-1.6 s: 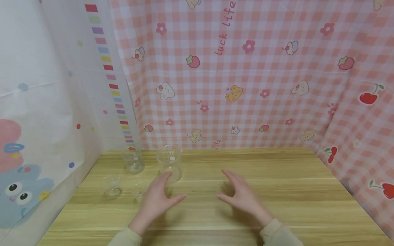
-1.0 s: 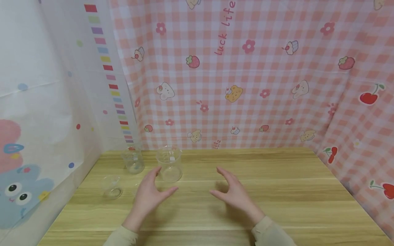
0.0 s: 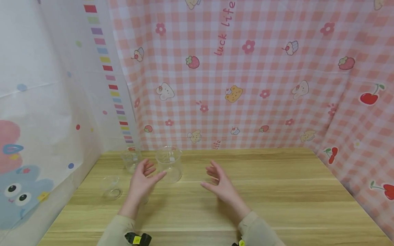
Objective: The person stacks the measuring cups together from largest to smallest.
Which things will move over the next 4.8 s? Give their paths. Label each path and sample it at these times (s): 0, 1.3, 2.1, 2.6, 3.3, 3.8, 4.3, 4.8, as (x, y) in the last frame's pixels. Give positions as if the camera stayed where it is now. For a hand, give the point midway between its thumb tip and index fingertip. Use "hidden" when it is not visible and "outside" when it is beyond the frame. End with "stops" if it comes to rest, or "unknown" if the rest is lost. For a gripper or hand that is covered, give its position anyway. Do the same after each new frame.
large clear measuring cup: (169, 164) (169, 164) (170, 164) (171, 166) (181, 172) (184, 175) (190, 177) (200, 176)
left hand: (157, 162) (164, 156) (168, 157) (170, 157) (178, 162) (182, 165) (188, 166) (199, 166)
right hand: (205, 169) (199, 166) (196, 163) (193, 163) (191, 162) (189, 164) (195, 165) (205, 166)

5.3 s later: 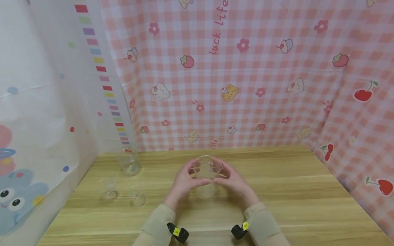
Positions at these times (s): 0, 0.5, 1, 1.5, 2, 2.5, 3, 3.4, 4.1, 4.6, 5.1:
left hand: (204, 166) (208, 167) (207, 167) (207, 167) (202, 171) (199, 175) (196, 176) (192, 177) (179, 173) (171, 171) (163, 168)

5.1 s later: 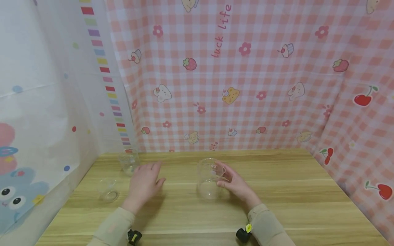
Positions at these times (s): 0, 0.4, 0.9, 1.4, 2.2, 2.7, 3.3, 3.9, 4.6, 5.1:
left hand: (164, 169) (159, 165) (151, 161) (144, 155) (141, 148) (141, 147) (141, 149) (139, 150) (139, 154) (141, 155)

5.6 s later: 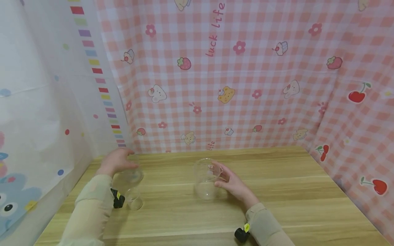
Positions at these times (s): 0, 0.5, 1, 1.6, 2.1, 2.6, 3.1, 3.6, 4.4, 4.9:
medium clear measuring cup: (132, 168) (134, 168) (140, 168) (146, 166) (153, 167) (160, 168) (167, 168) (171, 166) (176, 161) (178, 157)
left hand: (139, 158) (142, 157) (147, 156) (153, 156) (160, 156) (166, 157) (172, 157) (175, 156) (179, 151) (182, 148)

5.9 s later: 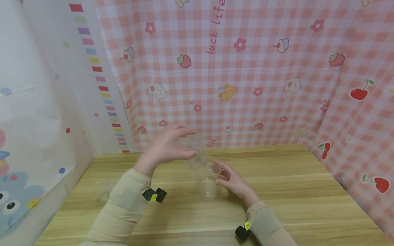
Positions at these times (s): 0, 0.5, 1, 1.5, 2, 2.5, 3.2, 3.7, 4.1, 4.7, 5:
medium clear measuring cup: (194, 150) (199, 153) (203, 157) (205, 160) (206, 161) (206, 164) (207, 168) (207, 172) (207, 174) stops
left hand: (196, 142) (202, 143) (206, 147) (208, 149) (210, 150) (210, 153) (211, 158) (213, 161) (213, 164) stops

